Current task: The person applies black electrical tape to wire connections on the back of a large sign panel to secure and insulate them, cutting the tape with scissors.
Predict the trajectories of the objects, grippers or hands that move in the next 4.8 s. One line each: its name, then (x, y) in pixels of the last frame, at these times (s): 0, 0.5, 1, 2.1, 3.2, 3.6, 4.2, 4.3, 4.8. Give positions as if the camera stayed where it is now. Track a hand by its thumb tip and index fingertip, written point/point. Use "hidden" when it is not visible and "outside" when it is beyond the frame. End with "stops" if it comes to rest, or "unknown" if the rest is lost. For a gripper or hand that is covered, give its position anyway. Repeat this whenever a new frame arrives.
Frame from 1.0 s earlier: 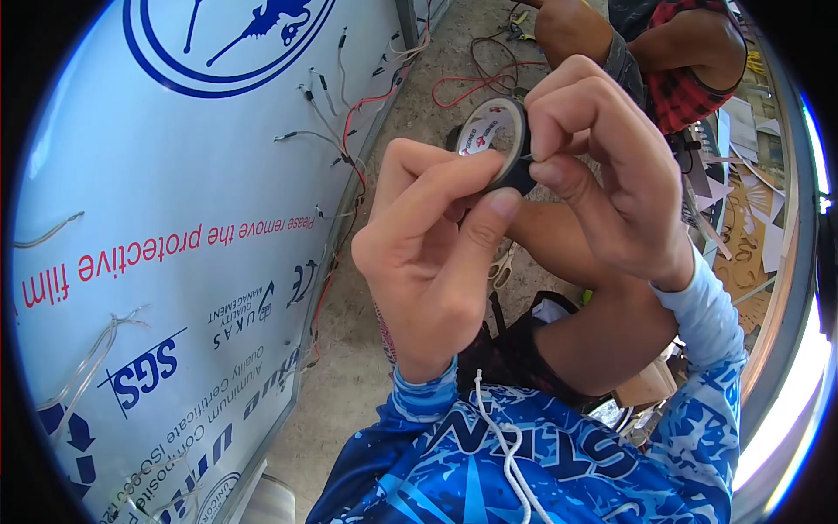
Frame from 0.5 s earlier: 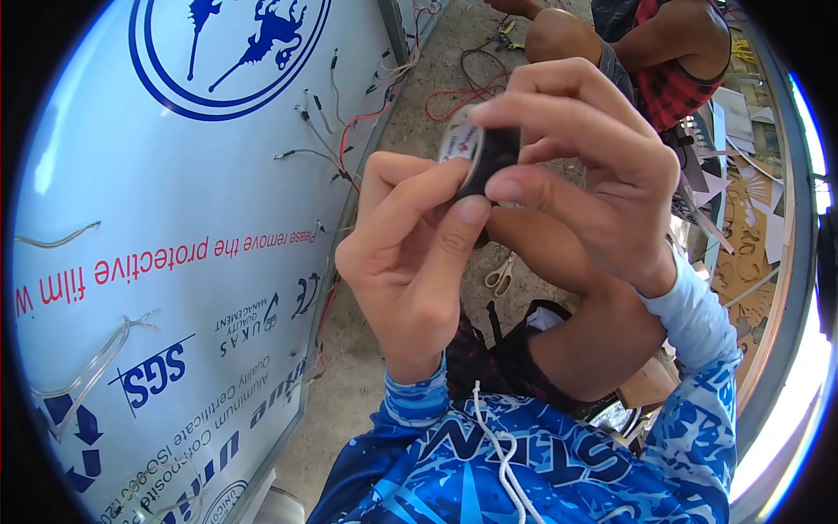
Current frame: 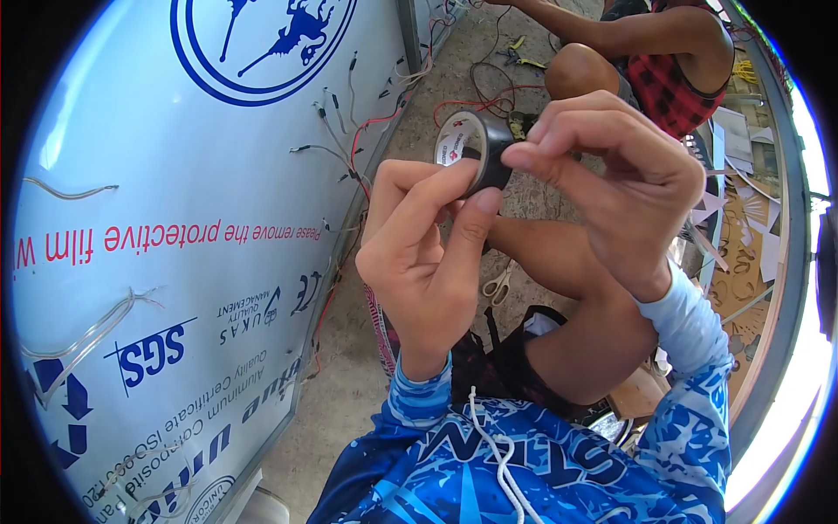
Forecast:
black electrical tape roll: (474, 149) (473, 144) (505, 151) (504, 185) (452, 95) (446, 85) (443, 131) stops
left hand: (490, 200)/(474, 158) (490, 198)/(478, 155) (508, 205)/(495, 159) (507, 228)/(495, 206) (440, 69)/(429, 80) (460, 96)/(450, 99) (453, 142)/(440, 143) (449, 139)/(437, 140) (454, 134)/(441, 139)
right hand: (522, 169)/(523, 138) (505, 174)/(507, 139) (557, 165)/(569, 114) (536, 195)/(529, 148) (475, 48)/(482, 47) (467, 68)/(466, 74) (461, 114)/(462, 116) (460, 113)/(463, 115) (474, 119)/(475, 117)

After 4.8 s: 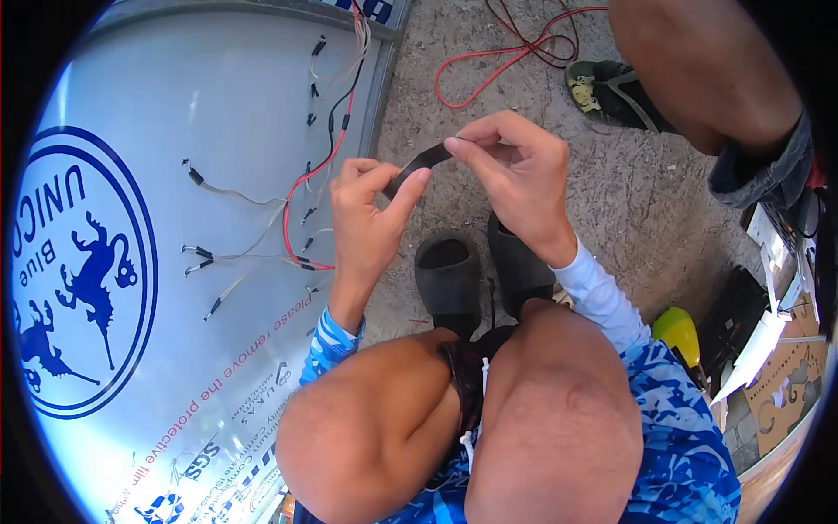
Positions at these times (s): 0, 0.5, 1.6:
black electrical tape roll: (397, 183) (383, 190) (109, 121)
left hand: (425, 180)/(409, 188) (416, 188)/(392, 205) (122, 92)/(111, 127)

